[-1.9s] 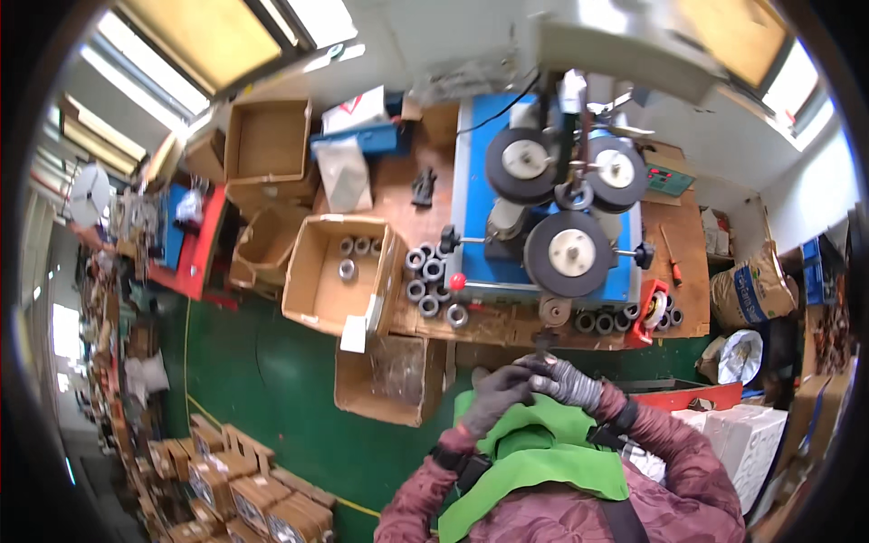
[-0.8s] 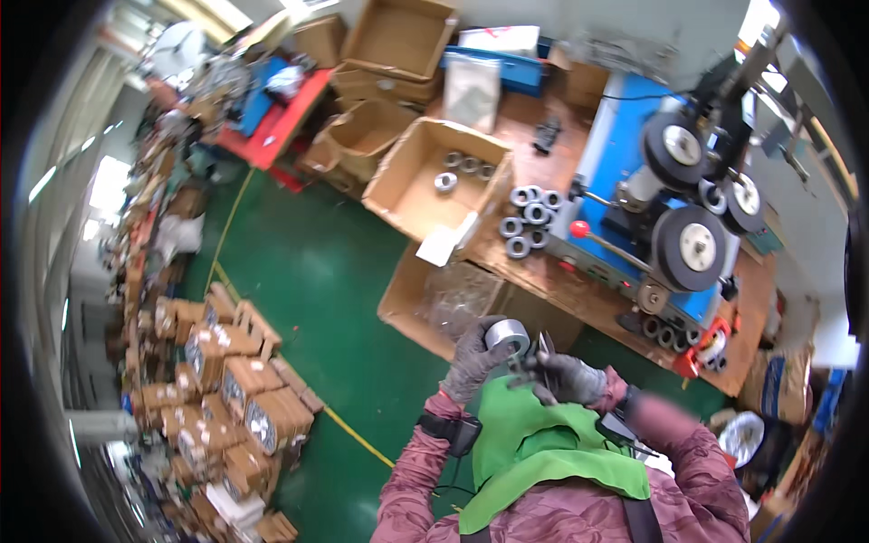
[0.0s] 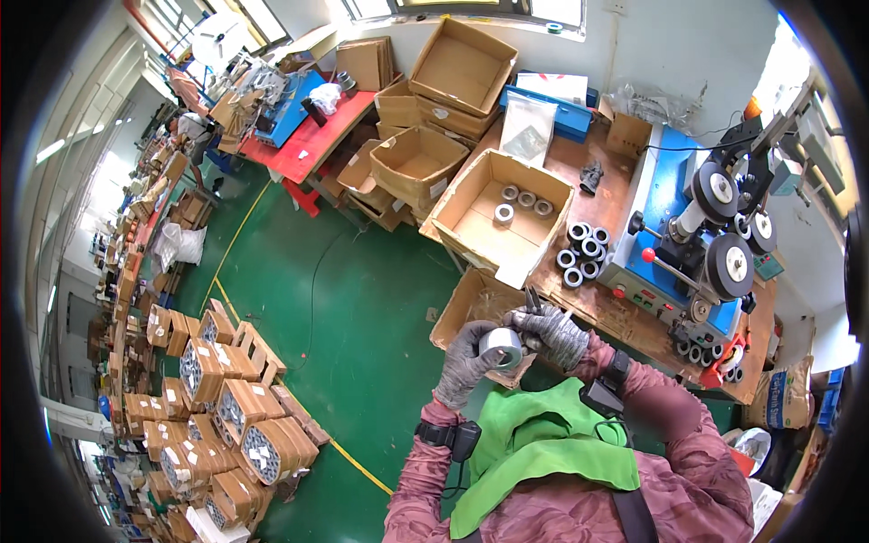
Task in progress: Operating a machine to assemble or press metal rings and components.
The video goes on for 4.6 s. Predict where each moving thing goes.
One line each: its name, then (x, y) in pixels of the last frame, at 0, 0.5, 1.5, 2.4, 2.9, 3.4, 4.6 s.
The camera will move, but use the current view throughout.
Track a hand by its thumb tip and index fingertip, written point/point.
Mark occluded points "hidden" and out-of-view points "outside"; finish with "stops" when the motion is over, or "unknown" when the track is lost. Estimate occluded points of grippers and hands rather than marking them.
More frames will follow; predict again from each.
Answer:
wrapped metal ring: (500, 349) (440, 331) (464, 348) (459, 358) (493, 368) (587, 356) (603, 356)
small dark snips: (532, 301) (478, 280) (490, 331) (568, 342) (617, 337) (652, 331) (652, 331)
left hand: (509, 355)/(495, 330) (439, 334)/(440, 334) (465, 349)/(465, 345) (452, 355)/(460, 355) (498, 363)/(497, 364) (602, 354)/(595, 350) (618, 359)/(615, 354)
right hand: (516, 316)/(508, 324) (471, 306)/(470, 309) (486, 341)/(483, 355) (558, 347)/(554, 349) (650, 358)/(654, 354) (709, 373)/(714, 381) (701, 383)/(699, 383)

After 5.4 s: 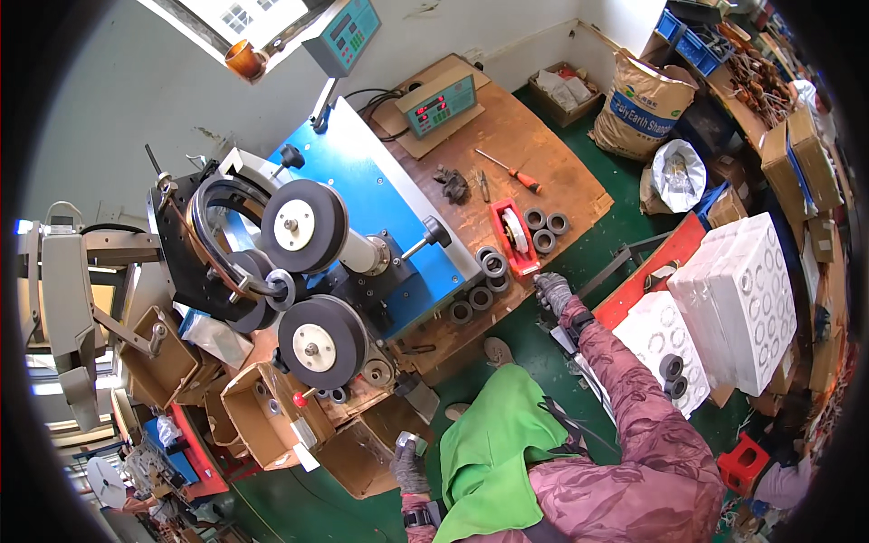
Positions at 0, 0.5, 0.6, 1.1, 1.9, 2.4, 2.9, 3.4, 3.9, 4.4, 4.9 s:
wrapped metal ring: (410, 443) (415, 442) (412, 444) (413, 481) (414, 466) (420, 477) (420, 450) (430, 422) (429, 427) (430, 424) (433, 421)
left hand: (409, 444)/(408, 437) (413, 446)/(410, 435) (414, 450)/(410, 437) (415, 483)/(412, 473) (422, 476)/(414, 455) (419, 491)/(411, 469) (418, 476)/(411, 468) (445, 449)/(417, 421) (435, 436)/(426, 427) (436, 431)/(427, 423) (440, 428)/(430, 420)
right hand: (535, 276)/(535, 282) (528, 270)/(527, 274) (529, 265)/(528, 271) (526, 284)/(527, 289) (436, 465)/(437, 445) (423, 469)/(402, 446) (428, 441)/(419, 424) (432, 420)/(432, 407) (545, 272)/(549, 262) (529, 264)/(539, 259) (528, 273)/(541, 269)

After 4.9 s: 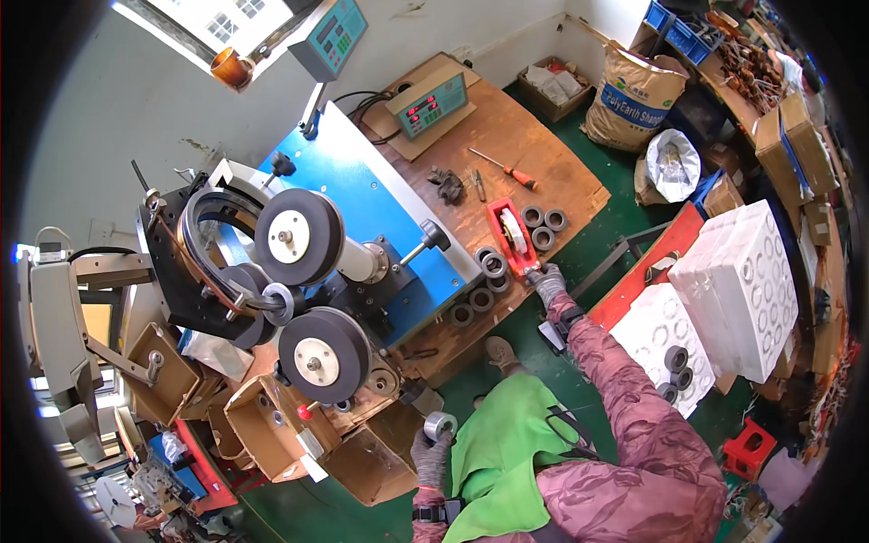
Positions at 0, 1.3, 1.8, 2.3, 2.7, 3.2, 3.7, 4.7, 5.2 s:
wrapped metal ring: (440, 426) outside outside (298, 535) (290, 419) (298, 398) (295, 402) hidden hidden
left hand: (448, 433)/(437, 425) outside outside outside (274, 528)/(277, 523) (266, 510)/(270, 507) (260, 494)/(263, 491) (291, 413)/(290, 405) (284, 413)/(283, 401)
right hand: (527, 271)/(541, 267) (417, 542)/(411, 533) outside (297, 531)/(291, 528) (287, 416)/(292, 413) (296, 392)/(298, 379) (294, 408)/(296, 398) (287, 410)/(290, 392) (295, 394)/(300, 388)

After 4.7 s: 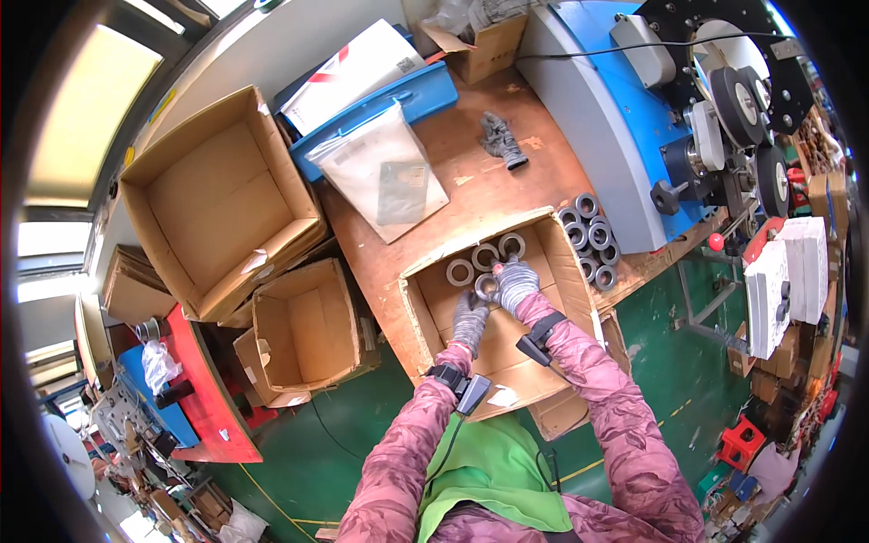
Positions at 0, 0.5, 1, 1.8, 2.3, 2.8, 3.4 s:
wrapped metal ring: (487, 286) (472, 287) (457, 423) outside outside outside outside
bunch of metal rings: (486, 257) (487, 258) (505, 272) (331, 519) outside outside hidden
left hand: (482, 302)/(473, 291) (473, 300)/(472, 281) (466, 430)/(465, 408) outside outside outside outside
right hand: (490, 293)/(499, 266) (494, 272)/(497, 265) (494, 254)/(489, 262) outside outside outside outside

